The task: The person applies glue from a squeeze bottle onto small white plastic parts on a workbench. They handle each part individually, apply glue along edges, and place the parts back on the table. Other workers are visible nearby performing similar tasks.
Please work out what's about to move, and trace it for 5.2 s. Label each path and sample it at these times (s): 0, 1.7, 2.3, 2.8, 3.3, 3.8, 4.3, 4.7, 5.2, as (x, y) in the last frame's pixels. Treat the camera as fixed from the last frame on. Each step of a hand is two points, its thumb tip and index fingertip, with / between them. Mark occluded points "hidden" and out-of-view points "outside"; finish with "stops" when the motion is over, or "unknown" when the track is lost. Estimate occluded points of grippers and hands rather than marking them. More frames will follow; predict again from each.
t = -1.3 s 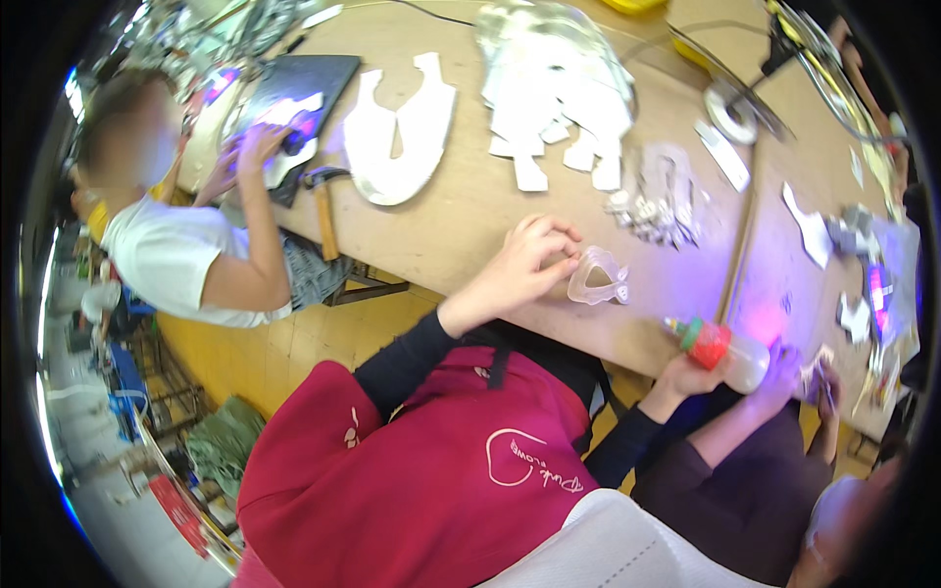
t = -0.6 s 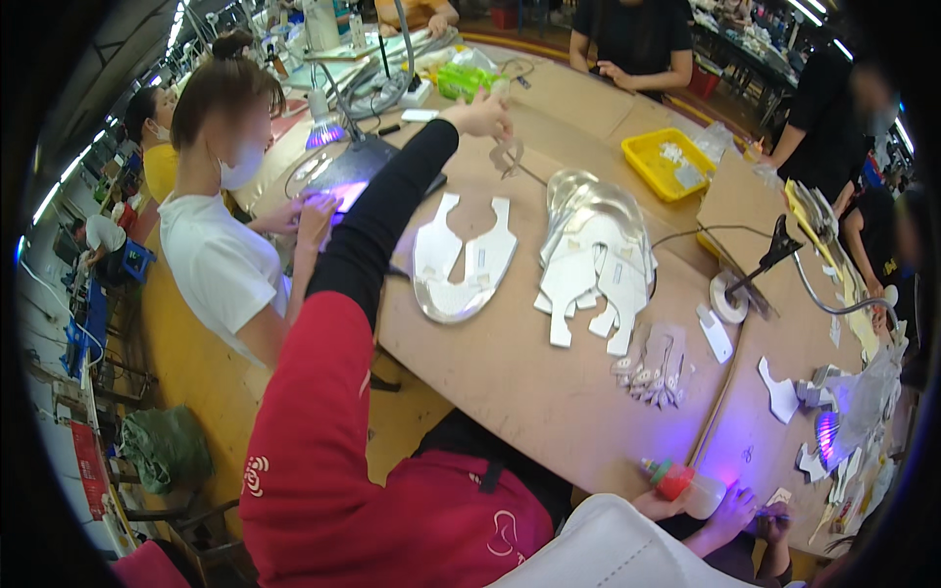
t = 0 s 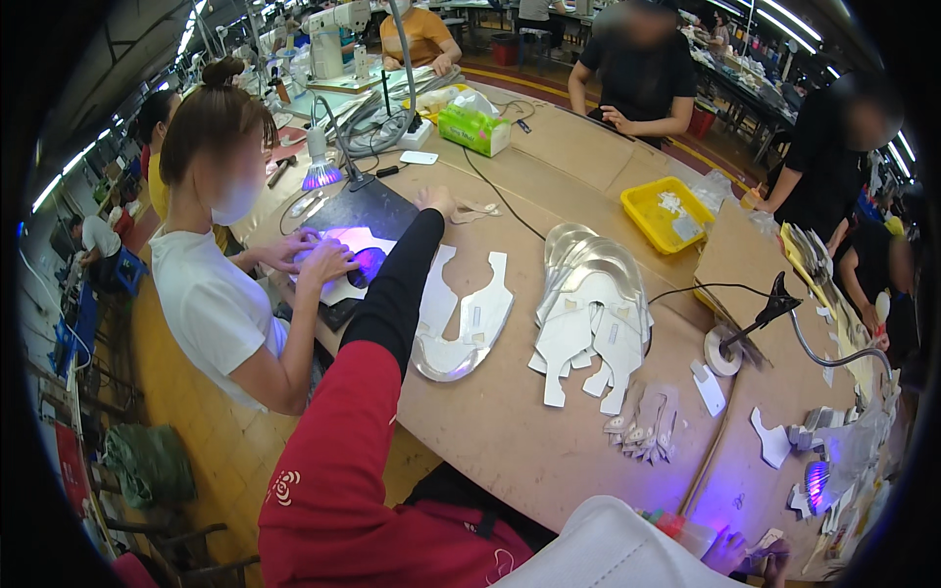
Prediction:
glue squeeze bottle with red label and green cap: (684, 532) (663, 540) (665, 534) (676, 533) (678, 535) (661, 541) (667, 516) (661, 507) (662, 508)
U-shaped translucent part with white tips: (626, 420) (626, 420) (626, 420) (634, 428) (595, 434) (579, 452) (593, 445) (588, 458) (588, 458)
left hand: (449, 202)/(444, 196) (519, 334)/(564, 292) (648, 409)/(666, 375) (652, 414)/(656, 405) (574, 432)/(577, 422) (554, 472)/(565, 449) (572, 489)/(596, 464) (562, 457)/(577, 426) (571, 465)/(578, 418)
right hand: (705, 529)/(710, 518) (664, 543)/(676, 533) (671, 537)/(682, 529) (680, 533)/(685, 521) (680, 535)/(683, 520) (657, 543)/(684, 528) (684, 523)/(673, 498) (679, 512)/(671, 489) (674, 513)/(670, 490)

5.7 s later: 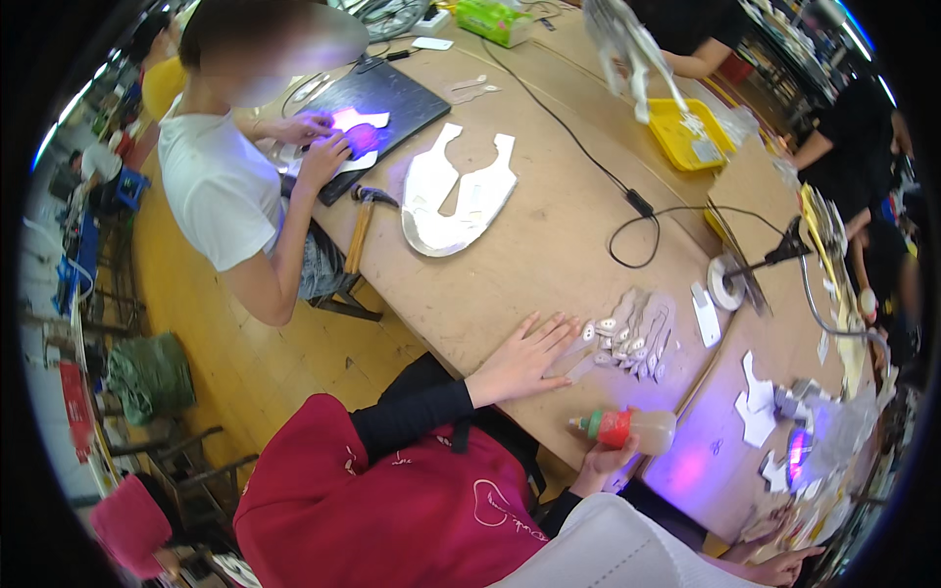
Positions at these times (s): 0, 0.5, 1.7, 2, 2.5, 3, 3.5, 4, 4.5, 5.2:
glue squeeze bottle with red label and green cap: (628, 431) (634, 434) (619, 358) (619, 349) (603, 364) (563, 354) (557, 358) (563, 360) (562, 357) (571, 355)
U-shaped translucent part with white tips: (579, 354) (566, 351) (536, 323) (536, 323) (536, 323) (530, 316) (536, 309) stops
left hand: (570, 380)/(580, 332) (543, 362)/(565, 338) (516, 346)/(513, 305) (516, 349)/(516, 307) (504, 344)/(506, 310) (496, 318)/(503, 291) (509, 307)/(514, 286) (518, 308)/(520, 294) (520, 307)/(517, 298) (525, 309)/(521, 306)
right hand: (634, 436)/(635, 411) (641, 442)/(643, 414) (599, 356)/(656, 328) (579, 342)/(664, 321) (625, 369)/(605, 337) (579, 343)/(569, 324) (566, 346)/(557, 333) (577, 349)/(572, 331) (577, 347)/(571, 331) (587, 349)/(576, 329)

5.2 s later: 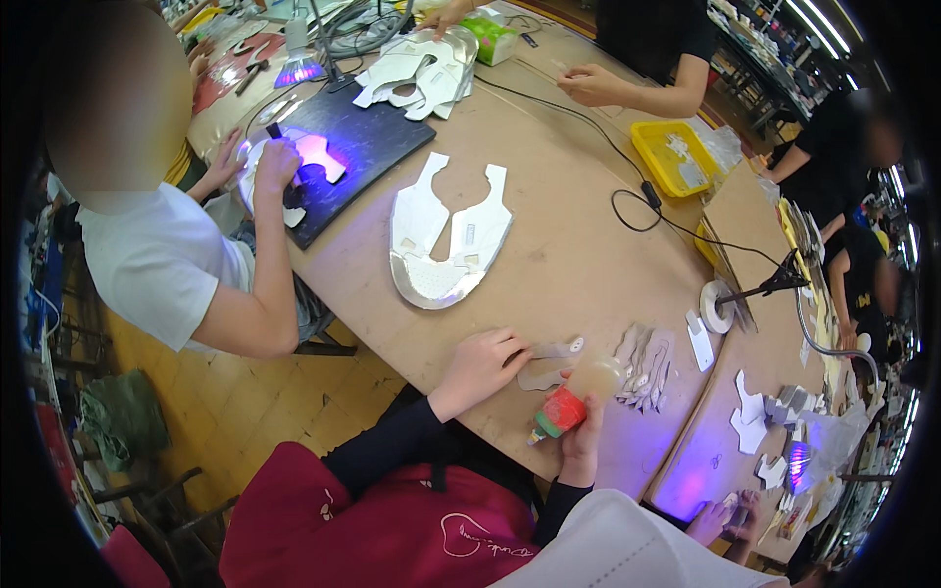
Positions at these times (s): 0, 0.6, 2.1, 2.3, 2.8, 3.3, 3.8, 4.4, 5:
glue squeeze bottle with red label and green cap: (576, 397) (669, 418) (634, 393) (632, 393) (640, 396) (649, 401) (632, 393) (621, 392) (663, 396)
left hand: (527, 355)/(522, 351) (547, 358)/(544, 351) (561, 363)/(563, 353) (558, 367)/(567, 356) (555, 370)/(564, 361) (557, 361)/(565, 360) (558, 363)/(564, 363) (558, 357)/(564, 358) (512, 356)/(516, 327)
right hand: (594, 392)/(577, 369) (682, 446)/(679, 369) (622, 394)/(651, 368) (618, 393)/(649, 368) (627, 396)/(661, 376) (643, 403)/(666, 380) (620, 393)/(654, 373) (608, 392)/(638, 371) (683, 405)/(665, 366)

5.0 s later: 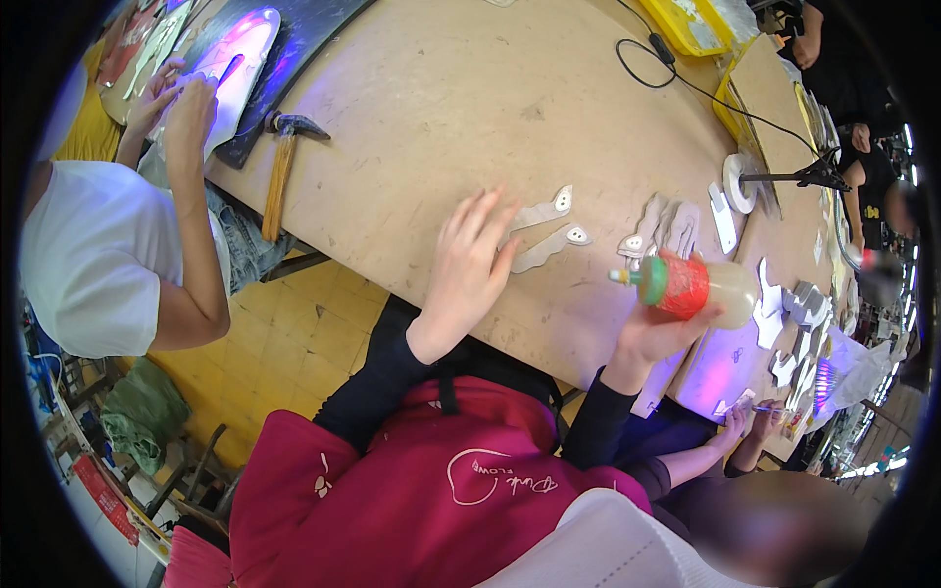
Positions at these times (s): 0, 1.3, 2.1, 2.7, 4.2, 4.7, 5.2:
glue squeeze bottle with red label and green cap: (697, 290) (623, 178) (612, 196) (590, 197) (580, 204) (558, 208) (589, 214)
left hand: (513, 241)/(515, 205) (538, 272)/(527, 230) (520, 268)/(515, 244) (518, 268)/(515, 245) (520, 271)/(519, 254) (475, 220)/(469, 205) (496, 220)/(485, 188)
right hand: (723, 307)/(696, 252) (604, 163)/(620, 151) (596, 179)/(612, 170) (571, 184)/(590, 173) (559, 193)/(577, 181) (524, 206)/(548, 183) (579, 206)/(595, 183)

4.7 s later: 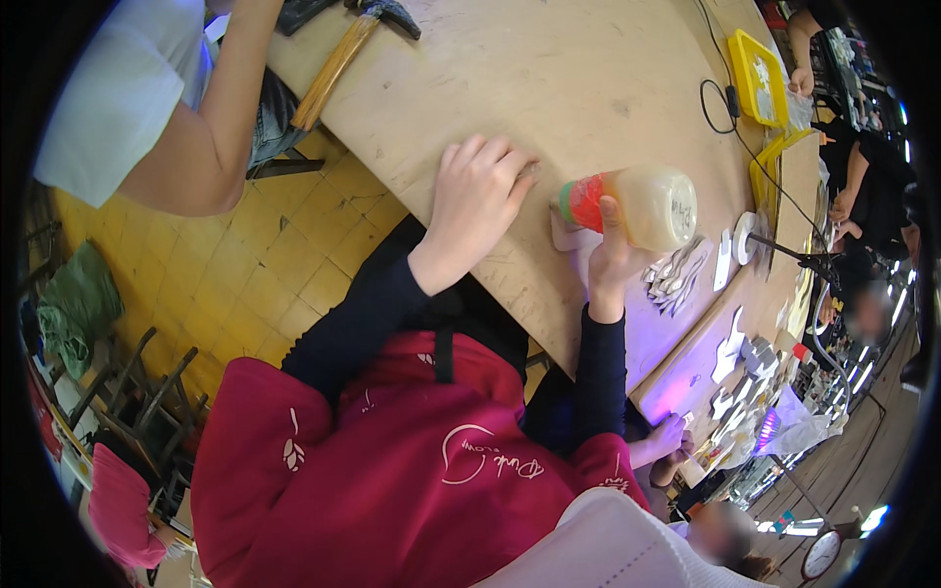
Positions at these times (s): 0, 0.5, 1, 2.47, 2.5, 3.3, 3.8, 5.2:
glue squeeze bottle with red label and green cap: (628, 206) (646, 220) (625, 208) (684, 286) (686, 288) (690, 266) (685, 261) (661, 251)
left hand: (532, 182)/(532, 166) (551, 190)/(553, 156) (549, 190)/(555, 157) (547, 201)/(564, 197) (546, 201)/(563, 201) (597, 254)/(606, 232) (596, 258)/(605, 232) (540, 216)/(558, 217)
right hand: (599, 191)/(625, 179) (646, 211)/(658, 195) (591, 200)/(624, 182) (699, 299)/(695, 265) (709, 303)/(698, 264) (692, 253)/(706, 251) (688, 246)/(701, 244) (645, 235)/(675, 233)

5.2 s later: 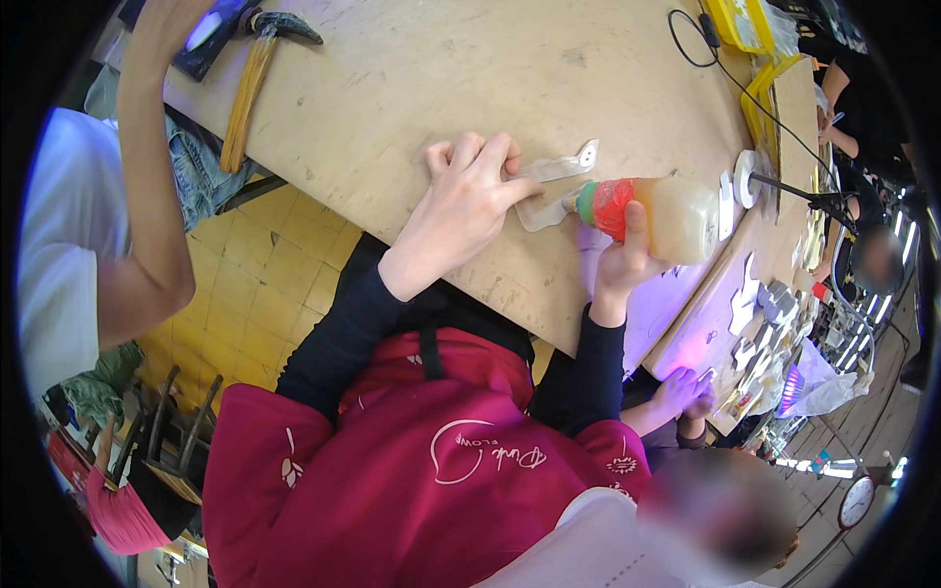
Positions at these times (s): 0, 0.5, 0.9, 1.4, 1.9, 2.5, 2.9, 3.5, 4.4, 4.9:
glue squeeze bottle with red label and green cap: (648, 213) (624, 233) (680, 239) (646, 222) (672, 228) (651, 222) (638, 233) (618, 249) (607, 204) (653, 195)
left hand: (504, 196)/(525, 193) (503, 191)/(529, 193) (506, 201)/(530, 202) (504, 201)/(531, 207) (504, 202)/(531, 209) (508, 203)/(530, 210) (503, 201)/(530, 208) (481, 173)/(509, 168) (493, 186)/(501, 187) (489, 184)/(509, 180)
right hand: (627, 197)/(663, 189) (600, 220)/(637, 205) (701, 241)/(686, 214) (625, 204)/(656, 198) (679, 221)/(685, 207) (631, 204)/(668, 198) (610, 219)/(652, 207) (583, 238)/(624, 216) (549, 188)/(588, 165) (627, 167)/(659, 166)

